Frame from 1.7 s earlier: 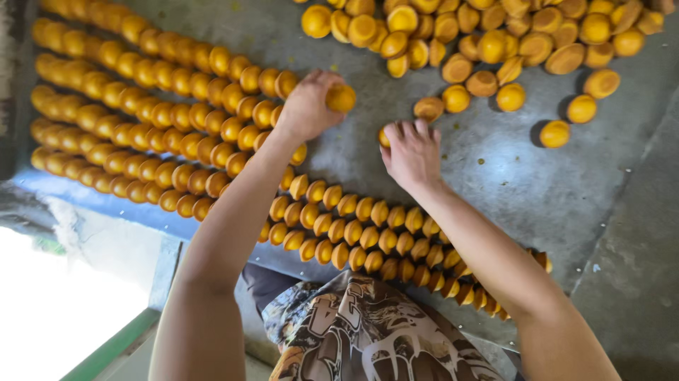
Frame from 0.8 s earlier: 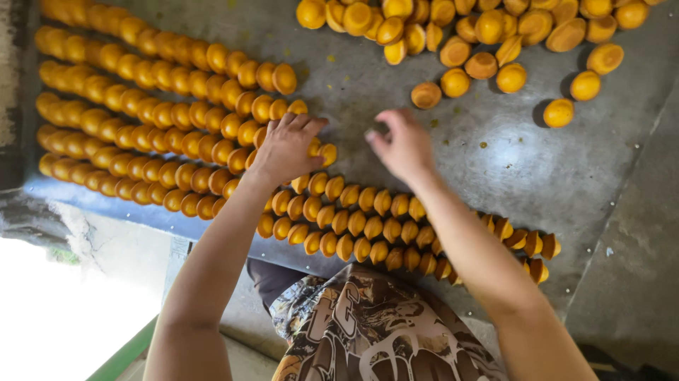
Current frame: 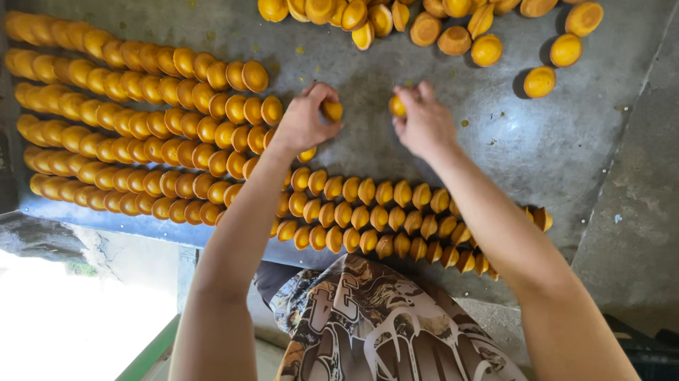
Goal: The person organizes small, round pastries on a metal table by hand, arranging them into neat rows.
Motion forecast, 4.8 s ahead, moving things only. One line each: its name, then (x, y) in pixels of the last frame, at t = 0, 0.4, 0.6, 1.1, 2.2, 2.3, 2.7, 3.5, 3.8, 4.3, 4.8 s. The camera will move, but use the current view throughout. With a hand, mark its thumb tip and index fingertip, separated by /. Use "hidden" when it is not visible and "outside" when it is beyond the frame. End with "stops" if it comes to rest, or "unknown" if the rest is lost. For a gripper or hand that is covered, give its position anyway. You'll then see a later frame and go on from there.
round golden pastry: (331, 110) (319, 148) (324, 146) (326, 159) stops
round golden pastry: (399, 105) (348, 146) (342, 146) (342, 170) stops
round golden pastry: hidden hidden hidden hidden (366, 147) (364, 154) (364, 158) (356, 168) stops
round golden pastry: hidden hidden hidden hidden (413, 147) (412, 150) (382, 159) (371, 171) stops
round golden pastry: hidden hidden hidden hidden (347, 56) (347, 56) (347, 56) (345, 65) (392, 147) (390, 165) (388, 175)
round golden pastry: hidden hidden hidden hidden (393, 93) (393, 93) (393, 93) (404, 127) (430, 161) (409, 168) (405, 180)
round golden pastry: hidden hidden hidden hidden (432, 74) (432, 74) (432, 74) (432, 74) (432, 74) (432, 74) (428, 89)
left hand: (339, 121)/(332, 95) (318, 165)/(330, 121) (314, 161)/(331, 124) (311, 89)/(324, 39) (369, 163)/(375, 131) (371, 174)/(378, 139) (363, 178)/(372, 143) (348, 87)/(342, 54) (395, 161)/(395, 124) (392, 183)/(395, 150) (404, 110)/(409, 69)
right hand: (398, 122)/(400, 92) (344, 155)/(352, 127) (336, 154)/(345, 136) (354, 52)/outside (404, 160)/(420, 131) (403, 160)/(420, 132) (376, 172)/(390, 142) (392, 140)/(402, 112) (420, 170)/(431, 146) (402, 177)/(415, 160) (423, 112)/(426, 82)

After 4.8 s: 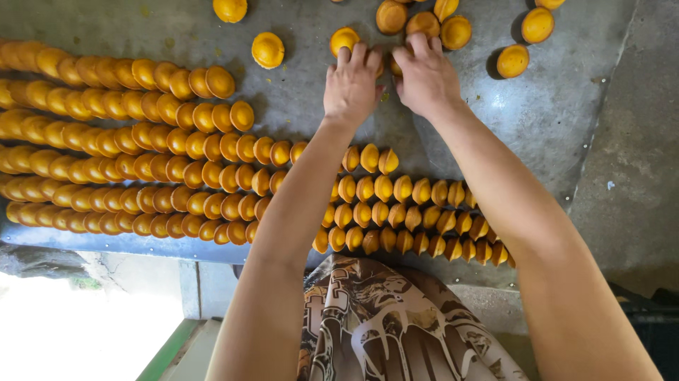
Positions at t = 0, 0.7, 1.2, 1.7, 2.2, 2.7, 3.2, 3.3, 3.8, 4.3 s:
round browned pastry: (377, 66) (406, 152) (404, 162) (404, 162) (404, 162) (404, 162) (404, 162) (404, 162) (404, 162) hidden
round golden pastry: (398, 64) (429, 146) (416, 165) (416, 165) (416, 165) (416, 165) (416, 165) (416, 165) (416, 165) hidden
round golden pastry: (344, 41) (344, 41) (348, 50) (440, 136) (432, 168) stops
round golden pastry: (456, 33) (456, 33) (457, 41) (474, 136) (451, 165) (445, 173) stops
round golden pastry: (267, 50) (267, 50) (267, 50) (267, 50) (267, 50) (293, 69) (494, 150) (486, 152) (491, 161) (491, 161)
round golden pastry: (512, 60) (512, 60) (512, 60) (512, 60) (512, 60) (499, 78) (528, 145) (519, 151) (507, 164) (507, 164)
round golden pastry: (537, 25) (537, 25) (537, 25) (537, 25) (537, 25) (537, 25) (537, 25) (537, 25) (537, 25) (550, 43)
round golden pastry: outside outside outside outside outside outside outside outside outside (594, 36)
left hand: (378, 89)/(376, 44) (407, 171)/(408, 143) (356, 79)/(342, 39) (441, 149)/(446, 119) (428, 168)/(435, 127) (300, 86)/(281, 42) (483, 164)/(488, 134) (480, 169)/(480, 137) (485, 104)/(490, 62) (523, 70)/(545, 29)
right hand: (398, 88)/(397, 56) (424, 157)/(430, 136) (442, 64)/(464, 39) (465, 145)/(484, 131) (453, 167)/(467, 147) (481, 95)/(495, 67) (514, 153)/(527, 137) (505, 159)/(517, 142) (538, 81)/(563, 60) (570, 43)/(593, 42)

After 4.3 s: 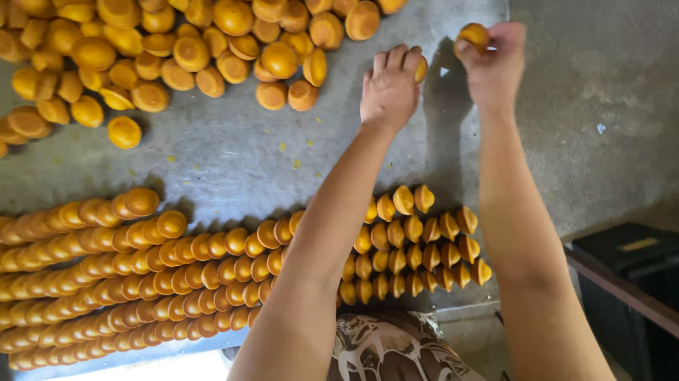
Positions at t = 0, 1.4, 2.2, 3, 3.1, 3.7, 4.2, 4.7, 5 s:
round golden pastry: (418, 69) (499, 172) (499, 172) (499, 172) (499, 172) (499, 172) (499, 172) hidden hidden
round golden pastry: (473, 39) (518, 170) (518, 170) (518, 170) (518, 170) (518, 170) (518, 170) hidden hidden
round golden pastry: hidden hidden hidden hidden hidden (213, 126) (213, 126) (175, 149) (150, 143)
round golden pastry: hidden hidden hidden hidden hidden (230, 121) (230, 121) (193, 141) (170, 140)
left hand: (416, 90)/(419, 47) (190, 345)/(163, 335) outside outside outside outside/(180, 362) (63, 213)/(37, 180) (118, 180)/(118, 145) (107, 170)/(102, 137)
right hand: (459, 46)/(484, 39) (433, 243)/(437, 237) (378, 357)/(373, 347) (325, 365)/(325, 357) outside/(300, 380) (276, 345)/(277, 334) (142, 259)/(145, 231) (133, 175)/(126, 133) (115, 170)/(119, 132)

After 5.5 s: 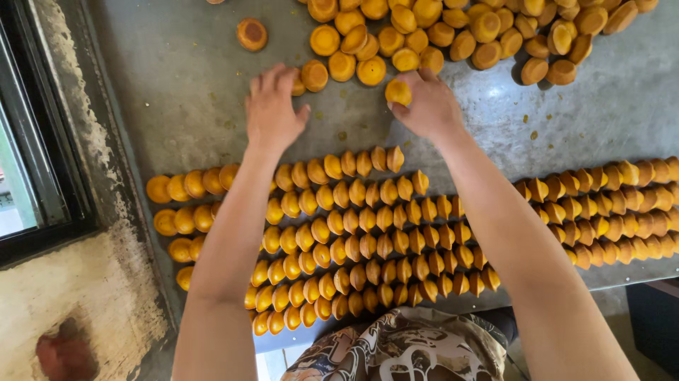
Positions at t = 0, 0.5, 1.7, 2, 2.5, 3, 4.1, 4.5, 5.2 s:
round golden pastry: (399, 93) (465, 125) (457, 155) (457, 155) (457, 155) hidden hidden hidden hidden
round golden pastry: (266, 89) (260, 94) (447, 159) (447, 159) (447, 159) hidden hidden hidden hidden
round golden pastry: hidden hidden (349, 46) (358, 24) (359, 18) (476, 142) hidden hidden hidden
round golden pastry: hidden hidden hidden (436, 40) (488, 61) (511, 132) (487, 152) hidden hidden
round golden pastry: (296, 85) (296, 85) (296, 85) (296, 85) (296, 85) (296, 85) (286, 61) (320, 91) (414, 140)
round golden pastry: hidden hidden hidden hidden (412, 36) (412, 36) (399, 42) (443, 90) (432, 141)
left hand: (310, 112)/(297, 75) (276, 103)/(259, 83) (403, 119)/(405, 79) (364, 42)/outside (366, 37)/(355, 3) (478, 156)/(478, 130) (301, 77)/(285, 30) (335, 93)/(320, 71) (366, 89)/(359, 57)
right hand: (389, 107)/(400, 76) (460, 132)/(472, 112) (453, 120)/(464, 99) (425, 49)/(448, 35) (473, 69)/(501, 56) (501, 141)/(506, 124) (393, 57)/(404, 29) (433, 102)/(445, 75) (415, 99)/(428, 80)

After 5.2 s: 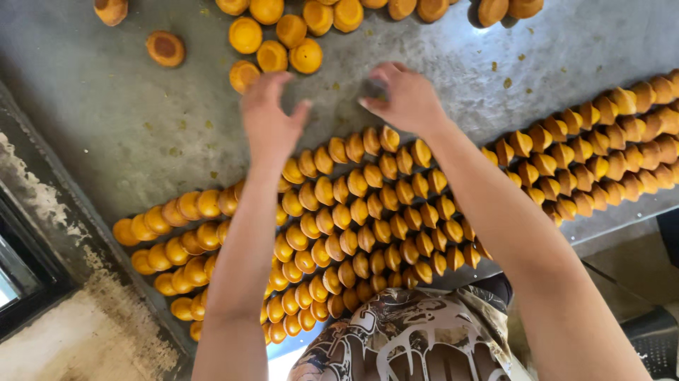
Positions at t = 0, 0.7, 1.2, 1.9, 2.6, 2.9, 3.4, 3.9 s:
round golden pastry: (244, 76) (233, 91) (401, 104) (431, 124) (410, 130) stops
round golden pastry: (306, 56) (336, 75) (433, 71) (448, 114) (447, 135) stops
left hand: (308, 104)/(289, 75) (251, 95)/(223, 73) (409, 119)/(391, 90) (429, 142)/(426, 109) (262, 195)/(236, 181) (256, 246)/(218, 227) (320, 350)/(277, 330) outside
right hand: (363, 101)/(374, 77) (356, 91)/(353, 54) (429, 85)/(432, 56) (440, 120)/(449, 108) (405, 182)/(411, 166) (442, 242)/(444, 224) (488, 320)/(490, 304) (502, 333)/(500, 317)

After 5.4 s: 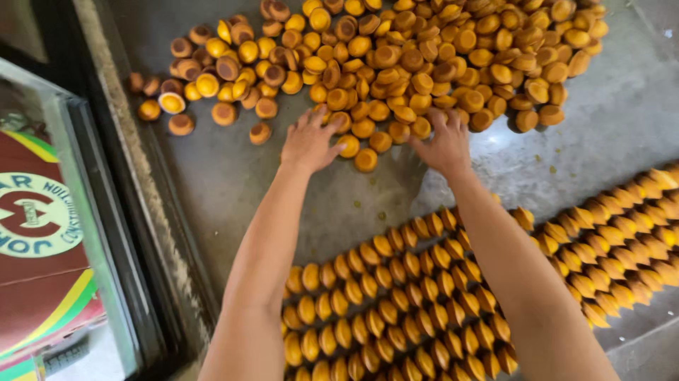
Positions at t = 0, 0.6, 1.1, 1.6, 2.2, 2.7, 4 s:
bunch of round golden pastries: (373, 122) (363, 125) (308, 190) (304, 202) stops
round golden pastry: hidden hidden hidden (228, 254) (215, 279) (205, 285) (232, 276)
round golden pastry: hidden hidden (286, 233) (274, 247) (235, 267) (224, 282) (243, 266)
round golden pastry: hidden hidden hidden (266, 224) (266, 224) hidden (258, 258)
left hand: (343, 149)/(338, 118) (360, 120)/(348, 100) (271, 207)/(256, 188) (240, 258)/(219, 244) (232, 286)/(208, 273) (221, 293)/(193, 263) (249, 279)/(237, 268)
right hand: (407, 139)/(430, 108) (378, 111)/(397, 86) (309, 198)/(312, 169) (276, 262)/(271, 236) (245, 279)/(233, 252) (253, 245)/(251, 227) (258, 266)/(269, 245)

